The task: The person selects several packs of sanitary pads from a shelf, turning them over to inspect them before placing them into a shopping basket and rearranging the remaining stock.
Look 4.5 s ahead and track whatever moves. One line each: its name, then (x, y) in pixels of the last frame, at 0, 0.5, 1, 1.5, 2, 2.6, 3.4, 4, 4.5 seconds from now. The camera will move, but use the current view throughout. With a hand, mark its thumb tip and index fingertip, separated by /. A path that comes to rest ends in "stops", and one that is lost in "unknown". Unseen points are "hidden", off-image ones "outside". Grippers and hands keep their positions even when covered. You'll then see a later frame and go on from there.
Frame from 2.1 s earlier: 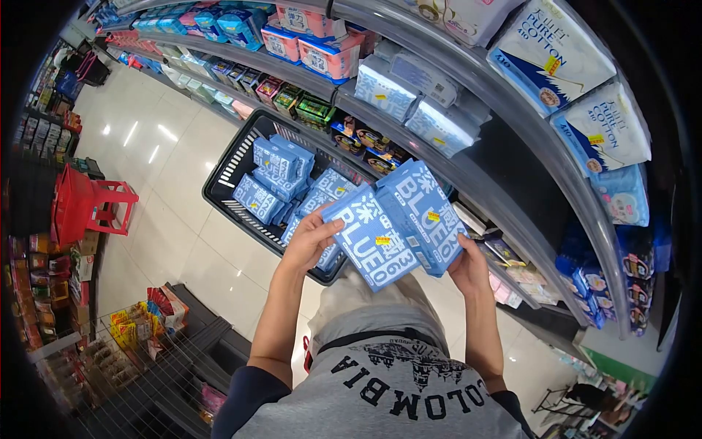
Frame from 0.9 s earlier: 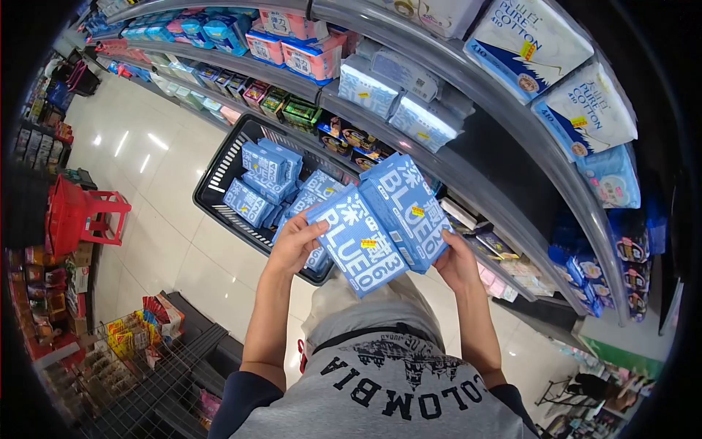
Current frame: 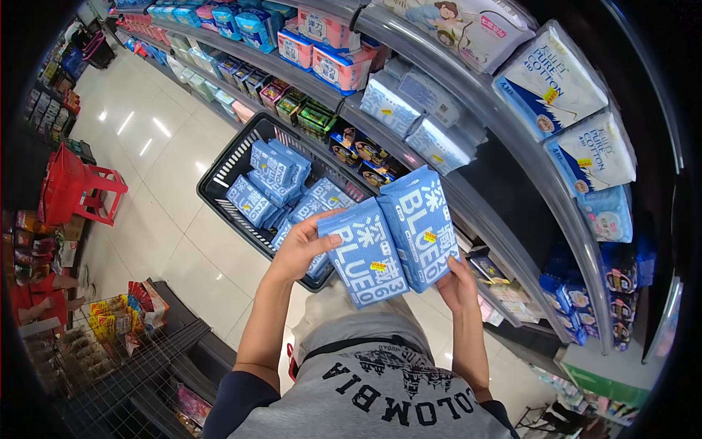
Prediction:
blue sanitary pad pack: (422, 227) (421, 226) (417, 227) (418, 226) (414, 222) (414, 223) (435, 236) (450, 258) (536, 241)
blue sanitary pad pack: (364, 251) (363, 252) (362, 250) (364, 249) (361, 245) (358, 247) (377, 252) (397, 266) (390, 268)
left hand: (340, 240)/(345, 214) (338, 238)/(343, 213) (336, 235)/(341, 209) (340, 238)/(344, 210) (337, 233)/(339, 208) (334, 223)/(337, 207) (357, 226)/(360, 208) (382, 243)/(388, 227) (371, 250)/(376, 231)
right hand: (451, 258)/(442, 239) (449, 257)/(443, 237) (449, 259)/(446, 238) (447, 262)/(446, 238) (445, 259)/(445, 236) (439, 257)/(438, 237) (454, 275)/(456, 257) (456, 285)/(461, 262) (533, 254)/(546, 245)

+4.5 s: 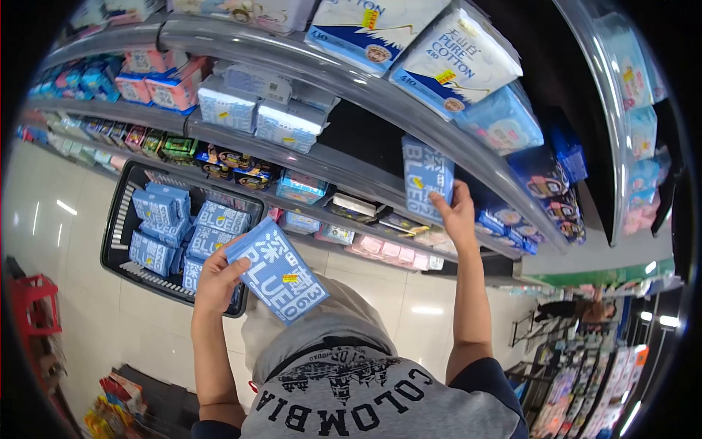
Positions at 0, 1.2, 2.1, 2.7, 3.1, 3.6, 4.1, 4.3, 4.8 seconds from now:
blue sanitary pad pack: (428, 181) (433, 101) hidden hidden (427, 122) (427, 122) (427, 122) (427, 122) (435, 117)
blue sanitary pad pack: (276, 271) (311, 305) (372, 180) (383, 99) (390, 83) stops
left hand: (247, 262)/(248, 239) (292, 320)/(280, 308) (334, 293)/(309, 273) (320, 297)/(308, 281) (313, 298)/(302, 284) (305, 297)/(295, 284) (305, 296)/(296, 284) (304, 299)/(295, 288) (300, 299)/(293, 287)
right hand: (432, 195)/(444, 181) (437, 118)/(442, 107) (391, 193)/(394, 161) (388, 107)/(400, 84) (396, 90)/(406, 72) (398, 80)/(402, 64) (395, 83)/(401, 64) (394, 83)/(399, 63) (438, 99)/(444, 84)

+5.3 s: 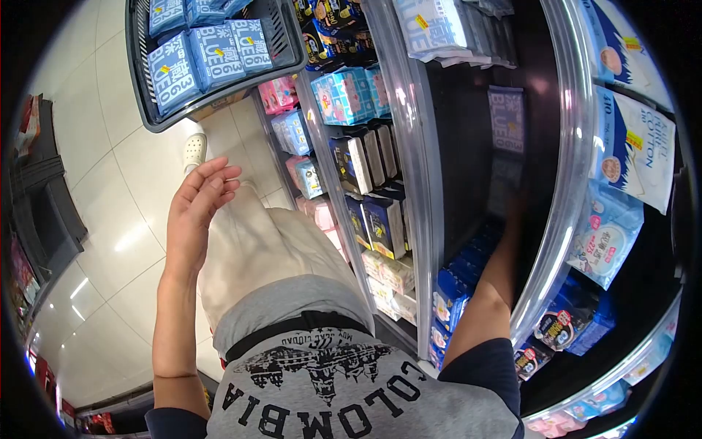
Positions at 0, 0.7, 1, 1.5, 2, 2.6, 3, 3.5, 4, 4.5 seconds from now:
left hand: (217, 177)/(226, 160) (207, 177)/(217, 162) (202, 178)/(213, 162) (203, 171)/(214, 156) (199, 170)/(210, 156) (198, 163)/(208, 150) (197, 170)/(207, 156) stops
right hand: (505, 182)/(525, 175) (517, 173)/(532, 166) (508, 143)/(526, 141) (512, 134)/(527, 140) (516, 142)/(532, 144) (502, 194)/(521, 189) (505, 185)/(524, 180) (503, 186)/(522, 177) (504, 182)/(523, 178) (509, 167)/(532, 163)

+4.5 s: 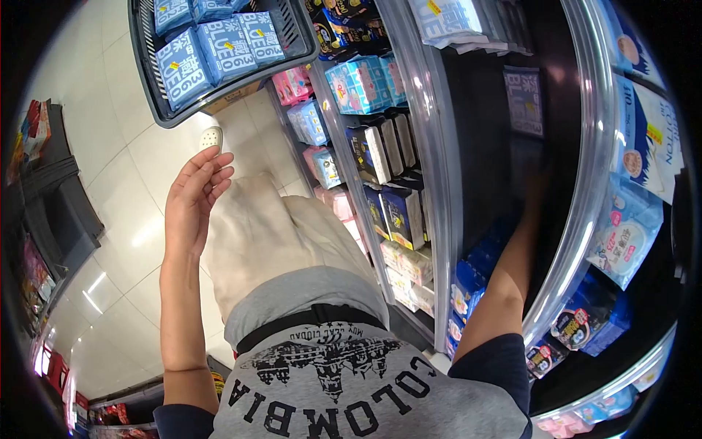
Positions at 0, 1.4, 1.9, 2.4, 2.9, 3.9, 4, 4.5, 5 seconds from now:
blue sanitary pad pack: (524, 102) (524, 98) (525, 97) (552, 90) stops
blue sanitary pad pack: (183, 68) (183, 68) (183, 68) (183, 68) (186, 75) (175, 26) (188, 45) (472, 181) (511, 143)
left hand: (208, 163)/(219, 149) (201, 161)/(211, 148) (198, 149)/(207, 137) (174, 52)/(169, 28) (186, 62)/(195, 31) (144, 56)/(144, 18) (144, 75)/(145, 25) (298, 216)/(310, 134) (249, 212)/(245, 178)
right hand: (528, 157)/(552, 154) (528, 113)/(545, 122) (527, 116)/(541, 118) (501, 145)/(524, 138) (428, 190)/(458, 176) (307, 136)/(332, 87) (296, 151)/(331, 79) (476, 227)/(515, 197) (509, 161)/(534, 156)

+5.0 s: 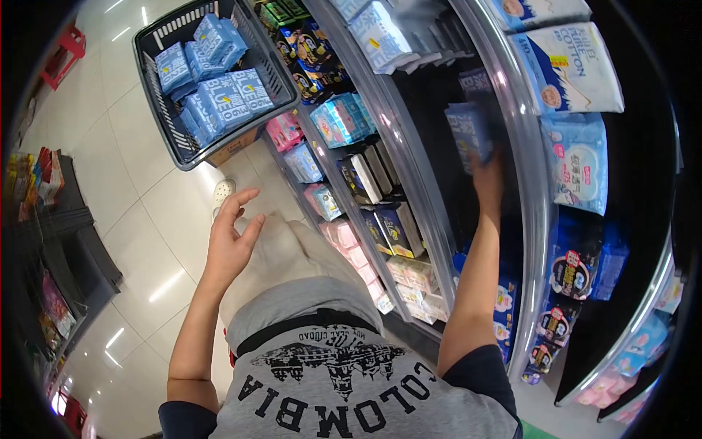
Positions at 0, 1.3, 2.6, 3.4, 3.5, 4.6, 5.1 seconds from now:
blue sanitary pad pack: (469, 135) (472, 97) stops
blue sanitary pad pack: (173, 68) (173, 68) (174, 70) (226, 73) (294, 104) (497, 162) (492, 163)
left hand: (260, 218)/(256, 193) (234, 172)/(232, 156) (175, 74)/(180, 82) (212, 94)/(222, 96) (257, 129)/(268, 125) (266, 193)/(271, 185) (254, 195)/(261, 187)
right hand: (472, 151)/(495, 141) (443, 132)/(459, 121) (418, 132)/(422, 133) (419, 129)/(429, 118) (393, 127)/(403, 115) (489, 169)/(509, 162) (494, 166)/(509, 162)

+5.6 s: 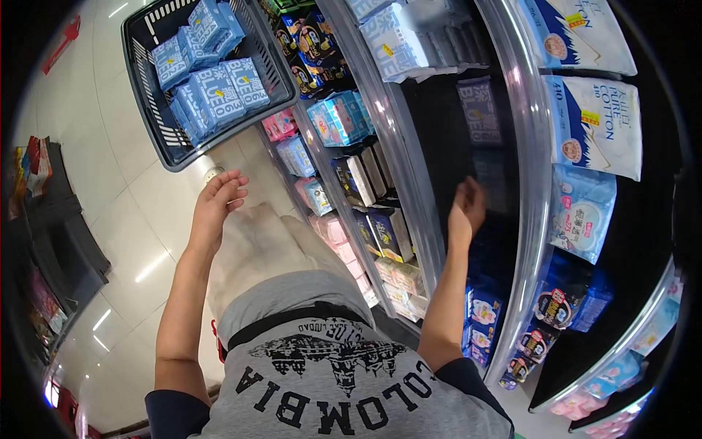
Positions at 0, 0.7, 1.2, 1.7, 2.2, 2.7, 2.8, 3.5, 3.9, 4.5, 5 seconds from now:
blue sanitary pad pack: (218, 94) (218, 94) (217, 98) (193, 88) (331, 153) (467, 151) (466, 148) (462, 146) (465, 119) (470, 111) (473, 109)
left hand: (233, 182)/(239, 173) (184, 95)/(179, 94) (217, 92)/(204, 106) (188, 97)/(189, 100) (307, 174)/(315, 156) (297, 200)/(308, 187) (279, 198)/(292, 187) (236, 180)/(249, 173) (216, 182)/(229, 175) (191, 187)/(206, 179) (195, 163)/(205, 157)
right hand: (464, 185)/(470, 178) (427, 141)/(428, 137) (429, 141)/(427, 138) (425, 140)/(427, 139) (368, 189)/(392, 141) (466, 172)/(500, 159) (466, 166)/(498, 154) (465, 177)/(491, 160) (472, 146)/(492, 138) (476, 135)/(491, 134) (421, 126)/(430, 120)

